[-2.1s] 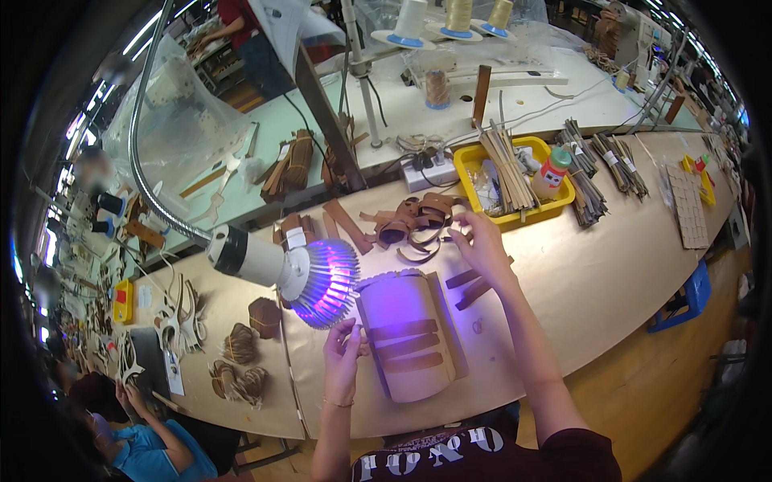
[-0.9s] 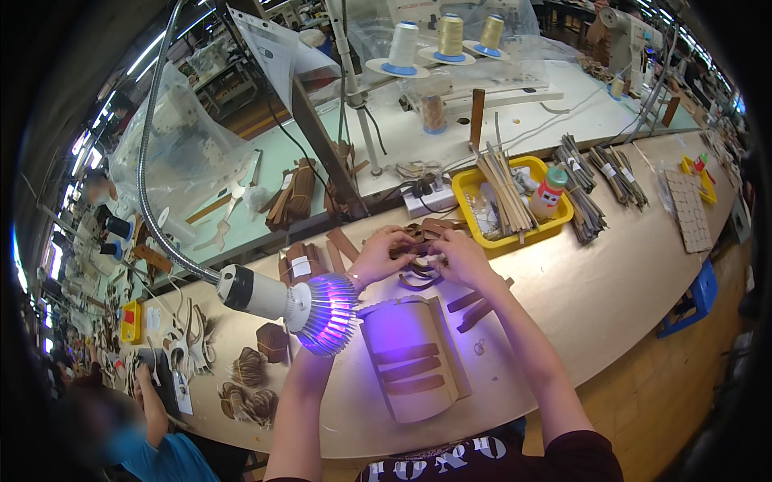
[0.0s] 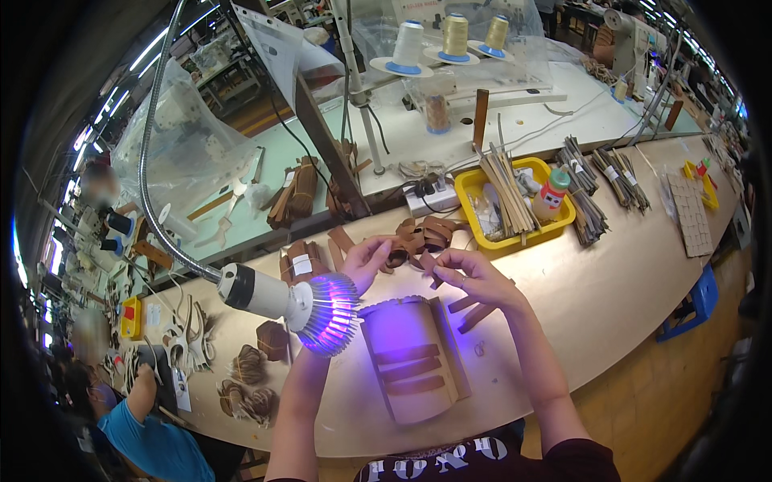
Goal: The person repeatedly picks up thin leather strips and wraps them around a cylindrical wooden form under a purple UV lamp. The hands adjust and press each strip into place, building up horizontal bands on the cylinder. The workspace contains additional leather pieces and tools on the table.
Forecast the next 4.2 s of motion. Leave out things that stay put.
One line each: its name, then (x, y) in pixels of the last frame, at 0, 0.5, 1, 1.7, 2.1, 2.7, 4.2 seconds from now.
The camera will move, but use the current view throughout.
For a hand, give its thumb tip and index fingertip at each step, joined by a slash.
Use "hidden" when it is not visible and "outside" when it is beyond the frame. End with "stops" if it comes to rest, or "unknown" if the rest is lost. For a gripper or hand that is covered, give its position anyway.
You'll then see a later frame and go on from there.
brown leather strip: (425, 263) (388, 316) (383, 344) (371, 322) (377, 321) (387, 310) (382, 321)
left hand: (389, 247)/(397, 241) (345, 322)/(344, 311) (364, 336)/(368, 322) (330, 324)/(334, 320) (333, 330)/(343, 322) (364, 334)/(363, 318) (358, 348)/(349, 346)
right hand: (436, 273)/(432, 275) (415, 315)/(405, 296) (400, 334)/(384, 300) (398, 307)/(392, 288) (408, 305)/(404, 281) (420, 308)/(410, 261) (431, 299)/(415, 288)

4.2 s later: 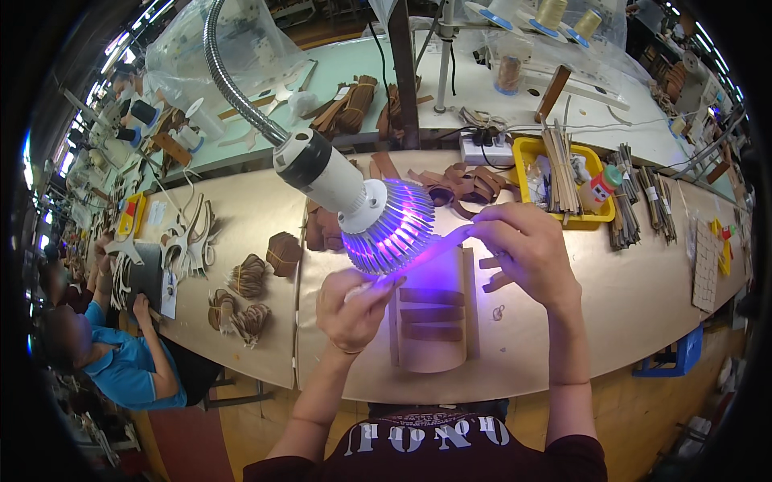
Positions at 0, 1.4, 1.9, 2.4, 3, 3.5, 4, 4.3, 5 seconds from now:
brown leather strip: (428, 253) (435, 277) stops
brown leather strip: hidden (478, 212) (486, 197) (471, 249) (449, 194) (473, 243) (473, 243) (473, 243) hidden
left hand: (389, 278)/(383, 273) (375, 275)/(373, 265) (364, 279)/(365, 270) (434, 273)/(437, 254) (387, 289)/(388, 278) (380, 287)/(381, 277) (389, 292)/(390, 282) (397, 298)/(397, 289) (453, 202)/(448, 183)
right hand: (485, 243)/(474, 227) (494, 226)/(494, 215) (484, 209)/(486, 208) (478, 255)/(466, 250) (443, 204)/(448, 195) (487, 192)/(495, 189) (499, 178)/(505, 169) (498, 187)/(494, 168) (465, 183)/(467, 188)

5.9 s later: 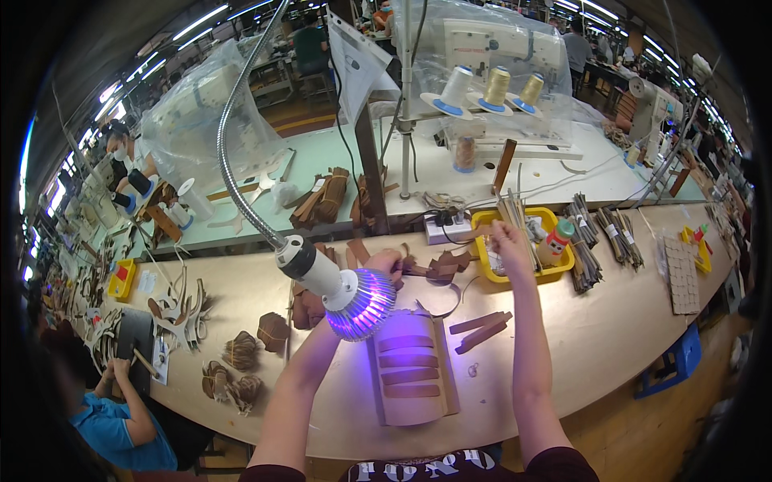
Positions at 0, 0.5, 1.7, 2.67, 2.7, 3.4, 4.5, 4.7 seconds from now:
brown leather strip: hidden (431, 271) (486, 262) (406, 307) (406, 308) (405, 313) (401, 315) (399, 314)
left hand: (403, 273)/(399, 266) (401, 268)/(404, 251) (414, 279)/(422, 265) (387, 313)/(385, 309) (385, 314)/(383, 310) (370, 329)/(370, 322) (357, 337)/(359, 322) (343, 335)/(344, 323)
right hand: (489, 224)/(484, 230) (444, 263)/(446, 258) (503, 265)/(496, 268) (433, 299)/(428, 296) (434, 299)/(430, 296) (446, 293)/(439, 289) (436, 301)/(429, 296) (427, 308)/(419, 302)

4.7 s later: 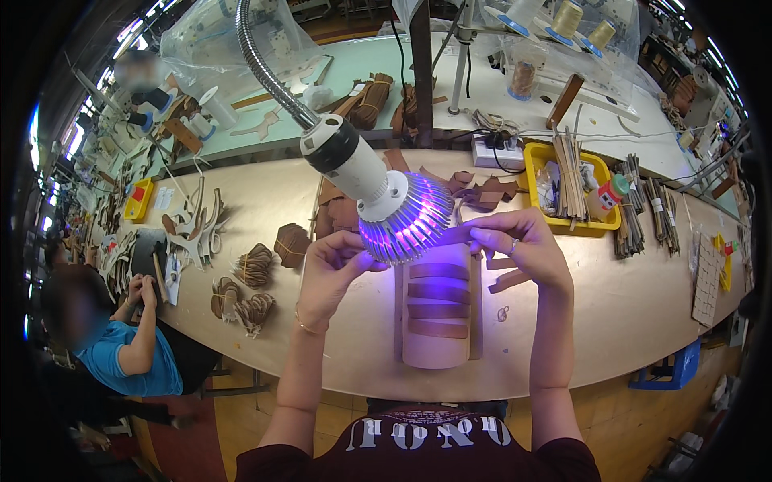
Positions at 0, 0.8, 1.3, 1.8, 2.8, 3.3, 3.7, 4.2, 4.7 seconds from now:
brown leather strip: (444, 237) (466, 191) (469, 187) (475, 188) stops
brown leather strip: (478, 242) (478, 242) (494, 225) (476, 219) (488, 213) (480, 215) (478, 216) (475, 215) (441, 218)
left hand: (372, 255)/(375, 241) (433, 187)/(432, 185) (441, 190)/(442, 170) (464, 199)/(471, 198) (470, 263)/(479, 246) (476, 260)/(484, 244) (474, 257)/(484, 243) (469, 260)/(482, 243) (374, 196)/(402, 190)
right hand: (474, 235)/(465, 227) (493, 204)/(496, 191) (499, 243)/(498, 234) (493, 251)/(483, 241) (494, 270)/(490, 262) (492, 266)/(489, 256) (492, 261)/(491, 252) (492, 260)/(491, 251) (525, 278)/(519, 279)

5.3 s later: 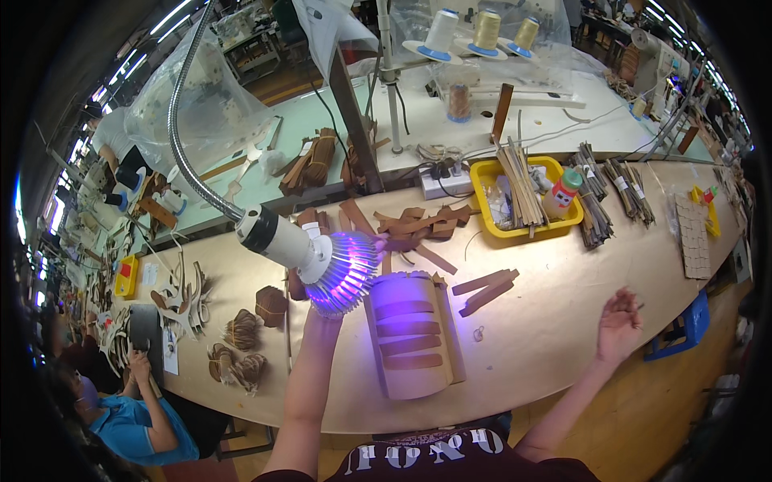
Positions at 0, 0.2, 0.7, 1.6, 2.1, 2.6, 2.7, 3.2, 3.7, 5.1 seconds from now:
thin tape backing strip: (638, 307) (632, 342) (617, 393) hidden hidden hidden hidden hidden hidden hidden
brown leather strip: (486, 296) (486, 296) (486, 296) (486, 296) (486, 296) (486, 296) (486, 296) (486, 296) (486, 301) (451, 307)
left hand: (326, 244)/(350, 239) (365, 224)/(375, 221) (350, 216)/(347, 204) (293, 287)/(292, 283) (325, 289)/(321, 281) (331, 298)/(326, 287) (342, 300)/(336, 287) (427, 321)/(429, 302) (386, 348)/(385, 331) (421, 327)/(416, 289)
right hand: (634, 312)/(634, 310) (651, 342)/(649, 336) (602, 404)/(601, 401) (578, 348)/(575, 350) (589, 356)/(584, 357) (599, 366)/(594, 366) (603, 371)/(598, 370) (617, 324)/(624, 318) (508, 304)/(512, 291) (466, 275)/(460, 281)

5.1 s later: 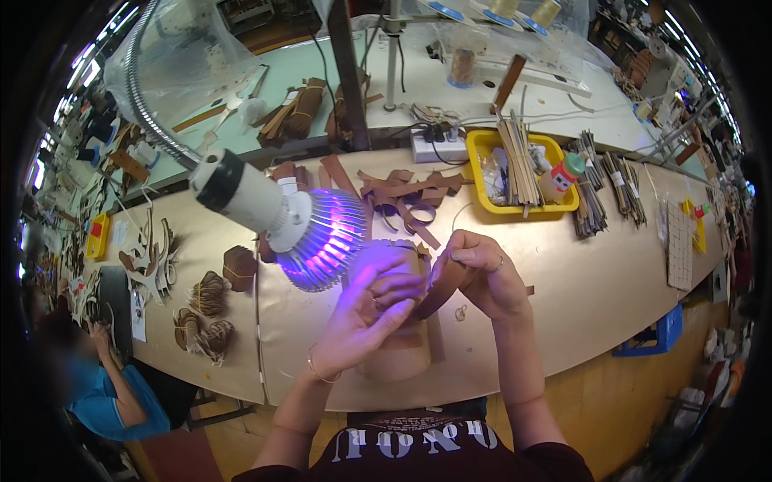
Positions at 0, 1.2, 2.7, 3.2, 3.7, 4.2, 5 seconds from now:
brown leather strip: (442, 287) (420, 324) (392, 342) stops
brown leather strip: (467, 257) (467, 257) (467, 257) (467, 257) (467, 257) (462, 263) (383, 260)
left hand: (406, 306)/(402, 261) (421, 327)/(417, 295) (340, 340)/(334, 324) (317, 321)/(315, 310) (319, 314)/(320, 305) (318, 314)/(320, 306) (333, 265)/(329, 249)
right hand: (461, 251)/(453, 258) (457, 290)/(454, 290) (581, 481)/(611, 461) unknown

